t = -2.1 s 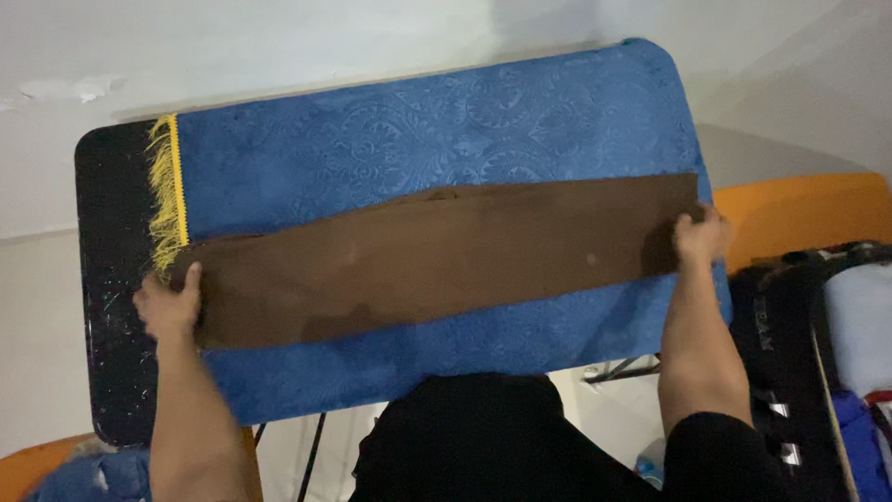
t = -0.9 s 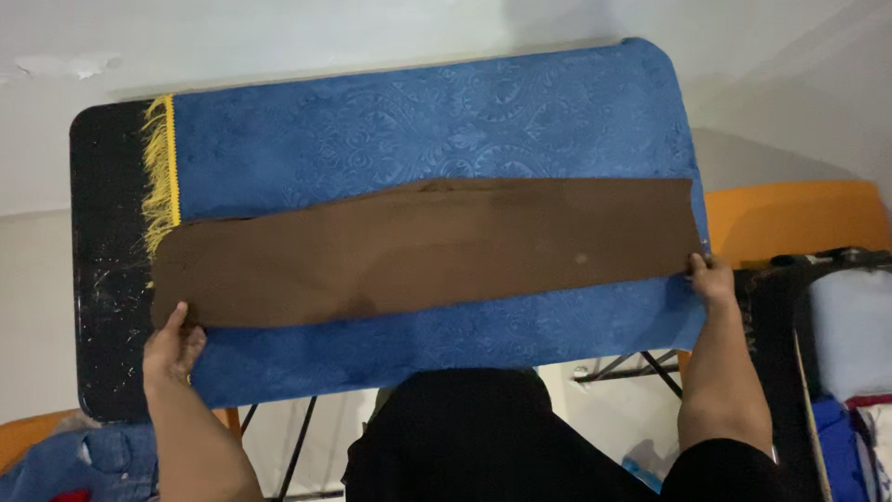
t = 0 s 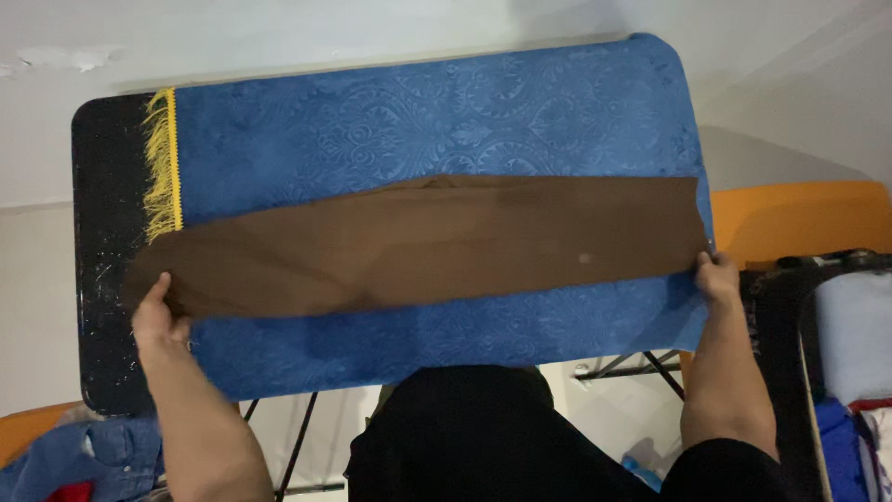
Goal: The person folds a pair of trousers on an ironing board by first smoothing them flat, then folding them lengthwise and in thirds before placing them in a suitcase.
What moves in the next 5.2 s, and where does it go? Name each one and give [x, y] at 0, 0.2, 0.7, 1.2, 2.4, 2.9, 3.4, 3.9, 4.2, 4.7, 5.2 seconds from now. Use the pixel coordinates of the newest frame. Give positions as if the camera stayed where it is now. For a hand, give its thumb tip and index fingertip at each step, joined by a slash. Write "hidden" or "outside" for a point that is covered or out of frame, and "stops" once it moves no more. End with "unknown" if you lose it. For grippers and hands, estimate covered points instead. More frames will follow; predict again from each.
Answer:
brown trousers: [429, 243] [425, 244] [426, 277] [421, 275] [419, 282] [427, 276] [444, 275] [433, 284] [439, 286] [438, 287] [451, 278]
left hand: [164, 275]/[158, 275] [140, 274]/[130, 273] [150, 321]/[134, 317] [270, 249]/[263, 246] [411, 225]/[406, 223] [419, 224]/[409, 214] [476, 221]/[464, 211] [546, 220]/[538, 207] [559, 211]/[553, 208] [563, 206]/[555, 205] [628, 288]/[629, 259]
right hand: [697, 242]/[701, 242] [721, 249]/[725, 251] [672, 264]/[697, 245] [447, 214]/[449, 211] [421, 221]/[437, 227] [472, 225]/[488, 218] [520, 218]/[537, 205] [641, 221]/[658, 209] [679, 216]/[699, 207] [700, 237]/[710, 247] [710, 242]/[726, 238]

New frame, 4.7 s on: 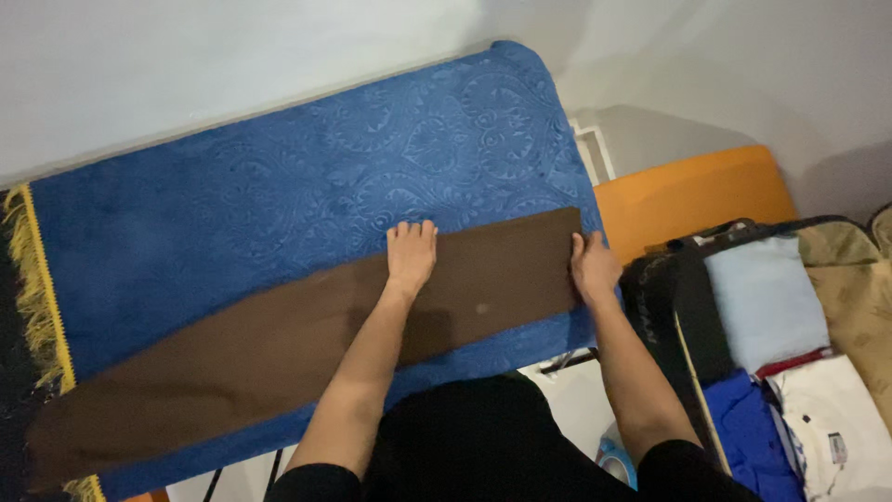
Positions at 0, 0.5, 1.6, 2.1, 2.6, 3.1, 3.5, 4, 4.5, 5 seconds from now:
brown trousers: [323, 335] [328, 326] [319, 333] [296, 338] [266, 349] [280, 339] [276, 342] [278, 341] [290, 336] [272, 337]
left hand: [435, 231]/[428, 230] [507, 303]/[504, 274] [410, 335]/[385, 306] [283, 374]/[248, 353] [163, 413]/[121, 400] [146, 395]/[119, 368] [108, 422]/[64, 391] [89, 413]/[40, 386] [98, 416]/[39, 387] [130, 383]/[87, 359]
right hand: [576, 236]/[590, 243] [582, 242]/[598, 234] [479, 283]/[490, 248] [295, 345]/[276, 315] [271, 354]/[257, 320] [155, 398]/[132, 367] [156, 401]/[135, 370] [156, 403]/[137, 372] [177, 365]/[159, 334] [308, 298]/[309, 262]

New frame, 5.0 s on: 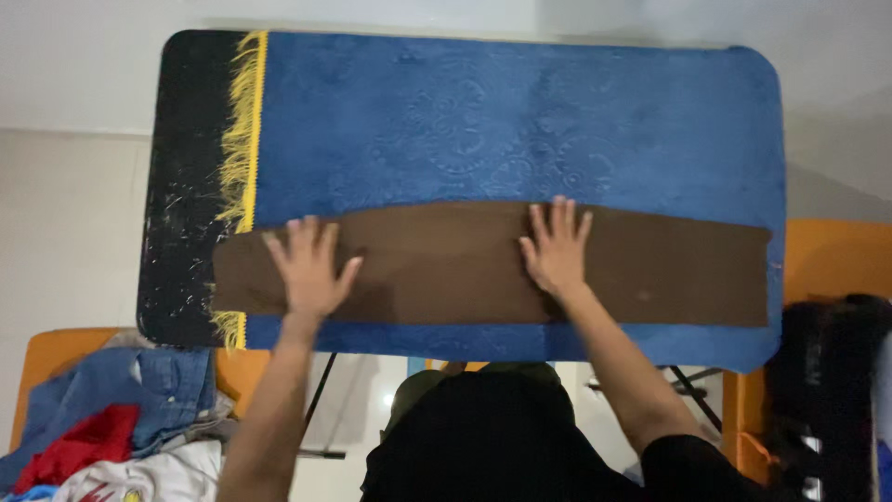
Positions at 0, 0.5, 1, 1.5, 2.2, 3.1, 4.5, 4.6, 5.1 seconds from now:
brown trousers: [488, 264] [498, 267] [497, 273] [505, 271] [493, 272] [459, 276] [460, 272] stops
left hand: [358, 261]/[330, 226] [489, 272]/[483, 236] [563, 281]/[561, 246] [601, 289]/[605, 255] [647, 270]/[636, 265] [559, 257]/[535, 249] [612, 283]/[611, 242] [613, 283]/[611, 241] [651, 275]/[647, 236]
right hand: [524, 238]/[537, 205] [573, 255]/[586, 224] [632, 281]/[652, 251] [723, 292]/[749, 265] [767, 300]/[763, 286] [591, 303]/[590, 277] [615, 279]/[629, 249] [626, 295]/[645, 264] [633, 267]/[657, 238]

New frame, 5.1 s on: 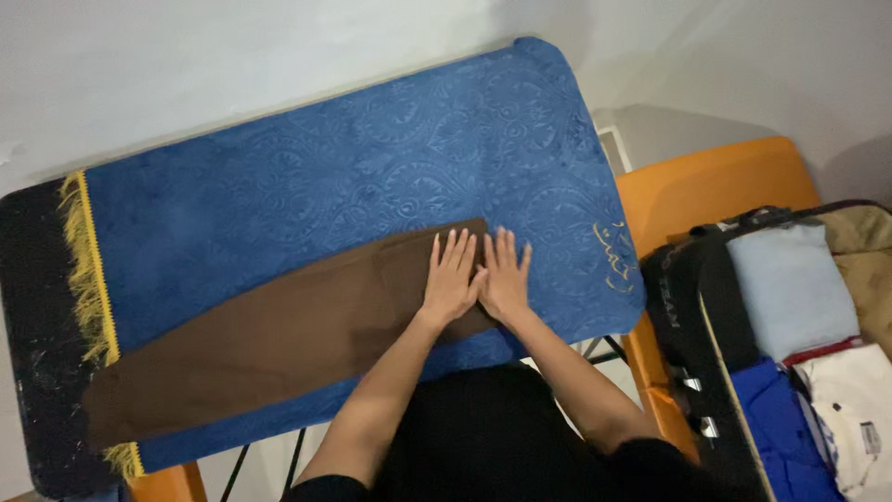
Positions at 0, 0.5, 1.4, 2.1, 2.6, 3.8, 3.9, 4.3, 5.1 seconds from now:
brown trousers: [307, 329] [305, 337] [302, 325] [289, 338] [276, 344] [306, 345] [309, 342] [356, 325] [394, 304]
left hand: [484, 273]/[470, 238] [446, 268]/[432, 232] [455, 320]/[432, 281] [256, 378]/[212, 373] [115, 414]/[68, 453] [182, 351]/[145, 339] [250, 337]/[221, 328] [379, 352]/[342, 311] [285, 307]/[265, 299]
right hand: [478, 267]/[489, 234] [466, 258]/[471, 224] [468, 281]/[474, 250] [419, 293]/[421, 260] [272, 384]/[254, 355] [271, 289]/[260, 293] [281, 256]/[258, 278] [353, 296]/[362, 295] [459, 264]/[488, 259]

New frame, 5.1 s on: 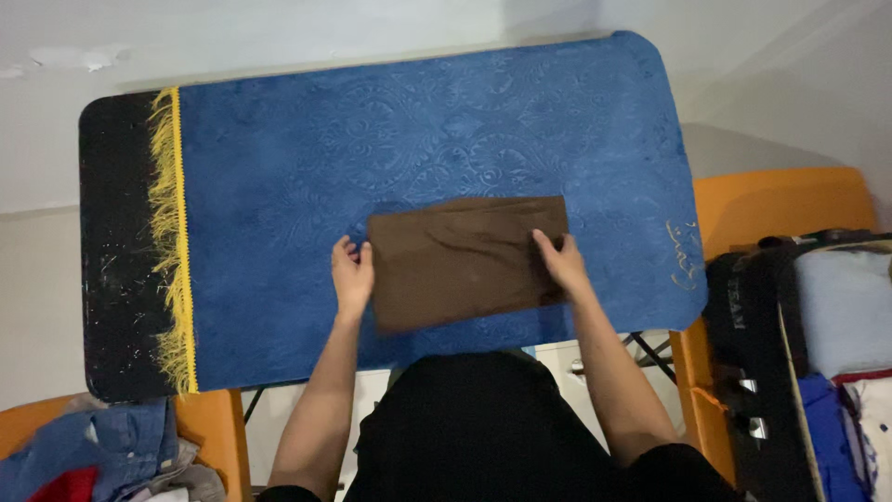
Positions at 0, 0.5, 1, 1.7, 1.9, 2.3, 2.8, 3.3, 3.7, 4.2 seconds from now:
brown trousers: [468, 262] [470, 262] [480, 260] [504, 212] [503, 212] [508, 218] [504, 236] [498, 233] [501, 229] [504, 228]
left hand: [367, 246]/[346, 237] [377, 205]/[364, 214] [394, 228]/[390, 226] [429, 250]/[417, 241] [432, 254]/[421, 245] [441, 267]/[430, 274] [453, 287]/[445, 267] [482, 309]/[473, 262] [474, 287]/[469, 251] [500, 250]/[498, 203]
right hand: [538, 232]/[562, 235] [533, 236]/[577, 228] [545, 225]/[558, 210] [559, 195]/[602, 175] [538, 248]/[577, 234] [530, 285]/[546, 278] [515, 306]/[534, 278] [498, 315]/[514, 282] [520, 312]/[543, 280] [514, 245]/[531, 213]

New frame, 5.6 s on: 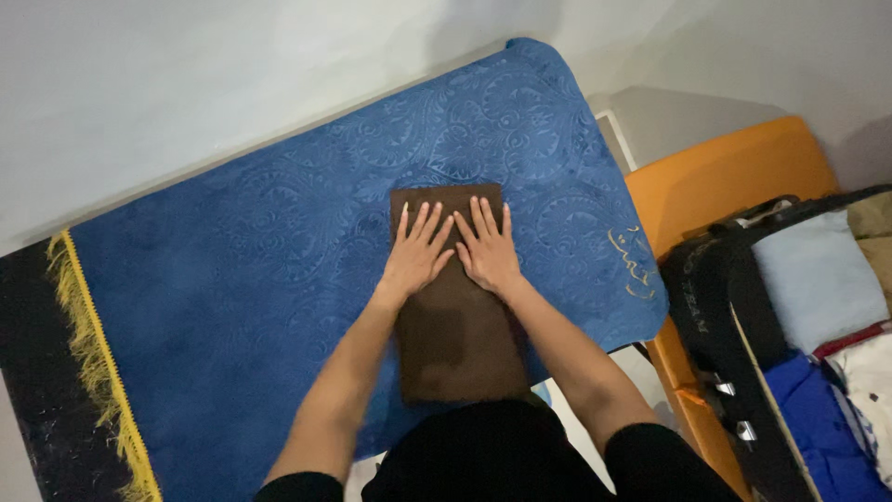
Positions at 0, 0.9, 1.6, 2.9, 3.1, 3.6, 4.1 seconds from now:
brown trousers: [456, 293] [450, 294] [445, 305] [471, 371] [477, 344] [478, 337] [474, 323]
left hand: [452, 252]/[449, 216] [450, 333]/[450, 290] [448, 359]/[456, 321] [460, 386]/[468, 379] [409, 322]/[445, 331] [434, 339]/[433, 320] [423, 310]/[422, 302]
right hand: [458, 246]/[459, 211] [472, 374]/[469, 334] [514, 402]/[496, 382] [501, 450]/[489, 439] [495, 360]/[498, 345] [499, 325]/[512, 300] [529, 287]/[540, 281]

